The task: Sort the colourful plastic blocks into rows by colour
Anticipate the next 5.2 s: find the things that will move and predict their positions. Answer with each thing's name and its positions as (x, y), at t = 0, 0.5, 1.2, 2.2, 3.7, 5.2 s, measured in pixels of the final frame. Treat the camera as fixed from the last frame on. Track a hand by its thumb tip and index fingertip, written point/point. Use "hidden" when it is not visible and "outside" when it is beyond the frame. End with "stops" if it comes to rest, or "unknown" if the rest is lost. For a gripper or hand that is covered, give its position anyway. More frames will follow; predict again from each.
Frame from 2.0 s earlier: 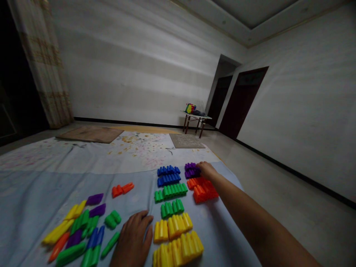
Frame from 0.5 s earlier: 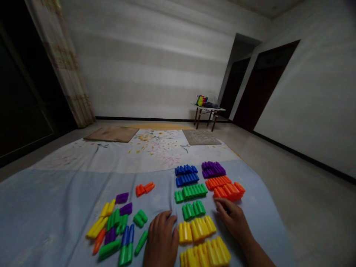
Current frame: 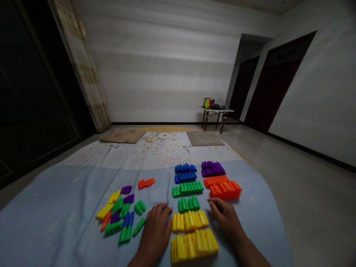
short orange block: (142, 184) (142, 184) hidden (154, 182) (208, 177) hidden
tapered orange block: (150, 182) (150, 182) (150, 182) (150, 182) (150, 182) (147, 198)
left hand: (169, 220)/(173, 213) (169, 224)/(174, 218) (148, 185)/(151, 181) (156, 184)/(155, 182) (212, 180)/(209, 174) (151, 198)/(146, 198)

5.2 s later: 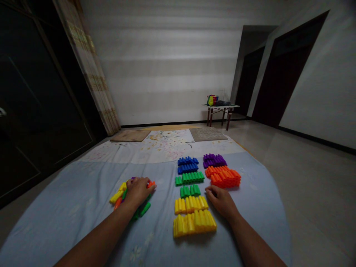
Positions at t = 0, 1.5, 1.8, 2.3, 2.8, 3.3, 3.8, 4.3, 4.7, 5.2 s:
tapered orange block: (151, 185) (215, 158) (219, 161) (221, 164) hidden hidden hidden hidden hidden hidden
thin orange block: (118, 203) (118, 203) (118, 203) (118, 203) (118, 203) (118, 203) (130, 199) (141, 193) stops
long yellow block: (116, 197) (116, 197) (116, 197) (116, 197) (116, 197) (116, 197) (134, 189) (141, 183) stops
wide green block: (128, 191) (128, 191) (128, 191) (128, 191) (128, 191) (128, 191) (141, 192) (149, 188) stops
left hand: (155, 186)/(151, 186) (213, 162)/(210, 158) (217, 166)/(214, 161) (218, 165)/(215, 161) (174, 174)/(174, 173) (117, 191)/(117, 190) (133, 184)/(134, 189) (125, 178)/(129, 178) (115, 187)/(122, 186) (128, 187)/(131, 188)

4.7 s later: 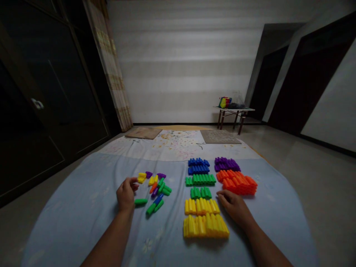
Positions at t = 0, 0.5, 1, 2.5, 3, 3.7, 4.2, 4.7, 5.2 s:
thin orange block: (154, 188) (154, 188) (153, 186) (173, 177) (172, 177) (171, 177) (180, 178) (207, 161) (238, 166)
left hand: (130, 179)/(135, 179) (141, 180)/(143, 182) (155, 187)/(154, 187) (175, 180)/(176, 175) (174, 181)/(177, 177) (171, 179)/(173, 175) (179, 182)/(181, 177) (208, 165)/(206, 159) (240, 171)/(236, 166)

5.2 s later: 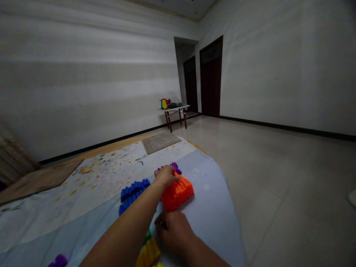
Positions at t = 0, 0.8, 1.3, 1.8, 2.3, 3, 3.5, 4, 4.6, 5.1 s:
left hand: (179, 179)/(176, 174) (159, 176)/(158, 176) (34, 265)/(43, 256) outside unknown
right hand: (162, 228)/(155, 226) (161, 228)/(155, 228) (159, 230)/(157, 232) (178, 203)/(180, 215) (174, 204)/(174, 208) (164, 222)/(167, 226) stops

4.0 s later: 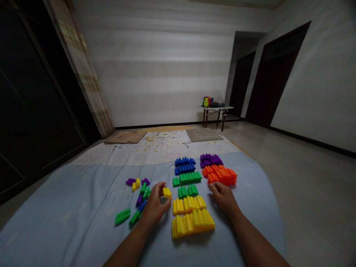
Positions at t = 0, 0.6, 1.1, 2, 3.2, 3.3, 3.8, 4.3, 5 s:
wide yellow block: (166, 193) (165, 200) (176, 203) stops
wide green block: (145, 191) (145, 191) (145, 191) (145, 191) (137, 178) (134, 178) (133, 178) (130, 178) (152, 180)
left hand: (170, 198)/(167, 186) (167, 205)/(167, 192) (178, 210)/(179, 194) (177, 207)/(178, 191) (137, 181)/(135, 176) (135, 181)/(134, 177) (133, 180)/(132, 180) (130, 179)/(128, 178) (153, 182)/(151, 180)

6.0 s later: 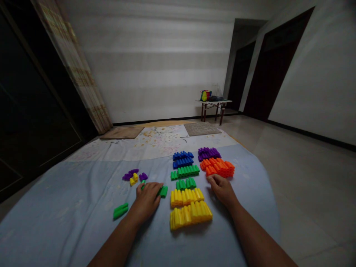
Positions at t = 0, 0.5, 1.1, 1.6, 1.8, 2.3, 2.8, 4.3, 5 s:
wide green block: (163, 191) (162, 190) (184, 166) (193, 166) stops
short green block: (174, 175) (174, 175) hidden hidden hidden (174, 174) (172, 176) hidden (181, 171)
left hand: (158, 197)/(164, 186) (160, 195)/(162, 187) (183, 170)/(182, 163) (194, 170)/(192, 164) (192, 167)/(190, 161) (172, 176)/(172, 169) (170, 181)/(171, 172) unknown

